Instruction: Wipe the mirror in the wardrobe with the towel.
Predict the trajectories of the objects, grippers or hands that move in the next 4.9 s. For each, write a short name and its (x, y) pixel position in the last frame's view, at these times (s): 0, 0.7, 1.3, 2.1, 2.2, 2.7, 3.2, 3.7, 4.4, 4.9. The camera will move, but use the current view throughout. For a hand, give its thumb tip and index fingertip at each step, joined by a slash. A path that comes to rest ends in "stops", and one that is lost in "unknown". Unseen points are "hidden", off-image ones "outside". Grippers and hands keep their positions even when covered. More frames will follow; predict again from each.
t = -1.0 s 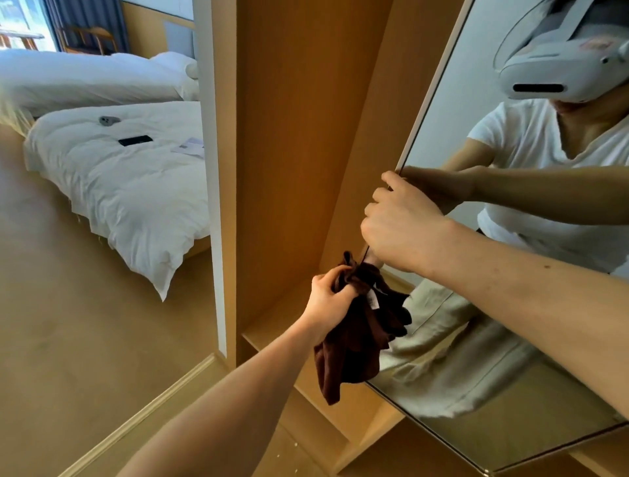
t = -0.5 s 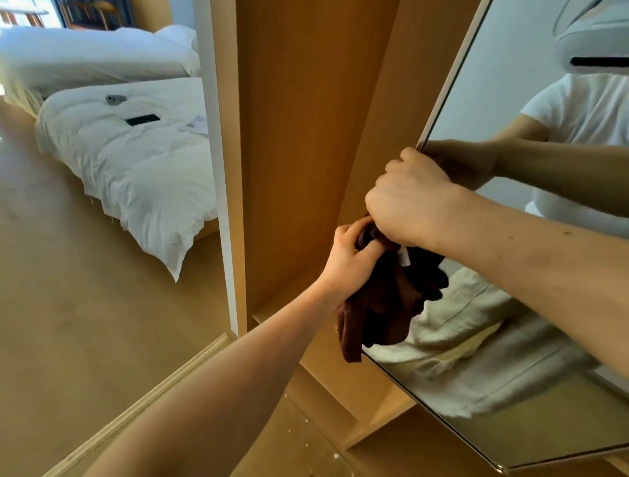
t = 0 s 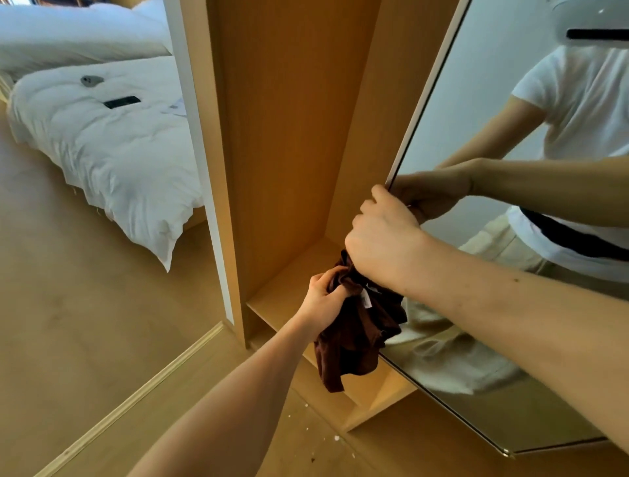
dark brown towel: (352, 329) (347, 341) (375, 384) (330, 330) (337, 325) (345, 273) (403, 79) outside hidden hidden
left hand: (355, 278)/(352, 269) (342, 285)/(343, 281) (362, 351)/(374, 352) (331, 273)/(341, 276) (332, 270)/(342, 274) (356, 207)/(364, 214) outside unknown
right hand: (353, 253)/(360, 243) (339, 284)/(341, 282) (338, 276)/(350, 289) (341, 276)/(352, 280) (342, 279)/(346, 279) (369, 214)/(368, 212) outside outside unknown

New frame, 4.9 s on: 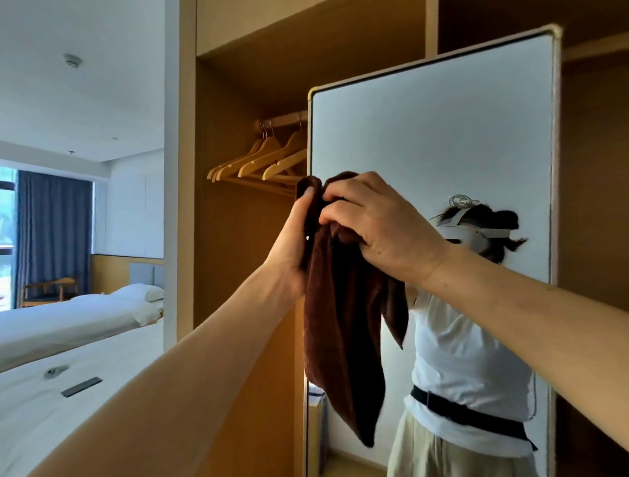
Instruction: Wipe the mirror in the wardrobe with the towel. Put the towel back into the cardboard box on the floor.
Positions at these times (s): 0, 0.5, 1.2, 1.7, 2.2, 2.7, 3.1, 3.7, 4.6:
dark brown towel: (344, 305) (395, 343) outside outside outside outside outside hidden hidden
left hand: (321, 189)/(352, 208) (374, 248)/(381, 253) (315, 440)/(355, 398) outside outside outside outside unknown
right hand: (344, 224)/(324, 213) (425, 296)/(402, 241) outside outside outside outside outside unknown

